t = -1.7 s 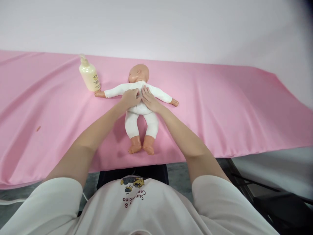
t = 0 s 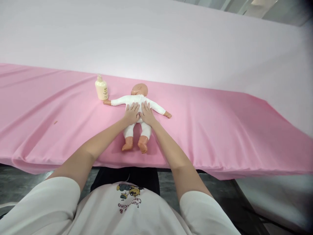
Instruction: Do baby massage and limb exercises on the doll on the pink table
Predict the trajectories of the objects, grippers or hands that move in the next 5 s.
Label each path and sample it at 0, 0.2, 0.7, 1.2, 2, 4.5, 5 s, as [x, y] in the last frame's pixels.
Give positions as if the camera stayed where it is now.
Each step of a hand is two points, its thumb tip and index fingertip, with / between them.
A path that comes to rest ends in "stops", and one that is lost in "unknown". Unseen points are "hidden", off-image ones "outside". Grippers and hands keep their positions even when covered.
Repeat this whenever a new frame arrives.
left hand: [138, 115]/[139, 106] [137, 116]/[139, 108] [138, 115]/[140, 107] [134, 108]/[135, 101] [136, 112]/[138, 104] [139, 100]/[140, 99] unknown
right hand: [140, 113]/[142, 104] [139, 113]/[141, 103] [144, 107]/[146, 101] [146, 107]/[147, 101] [137, 111]/[136, 105] [144, 102]/[144, 100] unknown

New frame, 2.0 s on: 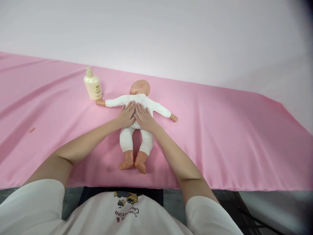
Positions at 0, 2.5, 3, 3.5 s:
left hand: [134, 116]/[136, 105] [138, 101]/[140, 100] unknown
right hand: [135, 115]/[134, 107] [144, 103]/[144, 100] unknown

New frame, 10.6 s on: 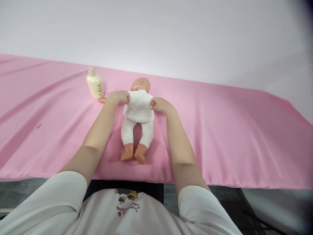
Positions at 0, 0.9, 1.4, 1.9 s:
left hand: [126, 104]/[129, 104] [133, 101]/[139, 99] unknown
right hand: [153, 109]/[149, 107] [148, 107]/[143, 104] unknown

